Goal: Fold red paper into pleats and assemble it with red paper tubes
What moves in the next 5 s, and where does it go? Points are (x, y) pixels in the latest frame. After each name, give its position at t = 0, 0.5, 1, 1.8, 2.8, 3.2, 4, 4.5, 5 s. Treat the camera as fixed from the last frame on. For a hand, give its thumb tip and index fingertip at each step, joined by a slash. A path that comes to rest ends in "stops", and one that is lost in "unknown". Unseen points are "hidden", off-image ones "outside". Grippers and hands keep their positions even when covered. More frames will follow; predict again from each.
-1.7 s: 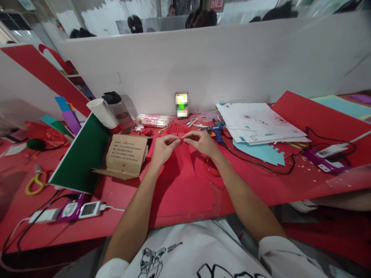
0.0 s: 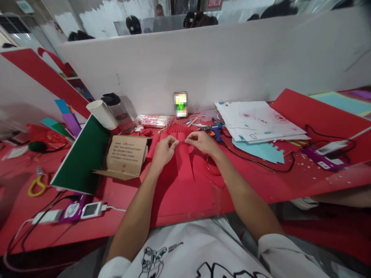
left hand: (177, 142)/(177, 145) (183, 143)/(182, 146) (179, 142)/(180, 143) (180, 143)/(179, 144) (181, 141)/(180, 138) (181, 141)/(181, 140) stops
right hand: (183, 141)/(186, 144) (182, 142)/(186, 144) (183, 143)/(182, 141) (184, 141)/(182, 141) (182, 140)/(180, 137) (183, 140)/(180, 139) (182, 141)/(180, 140) (183, 141)/(181, 140) (185, 140)/(183, 142)

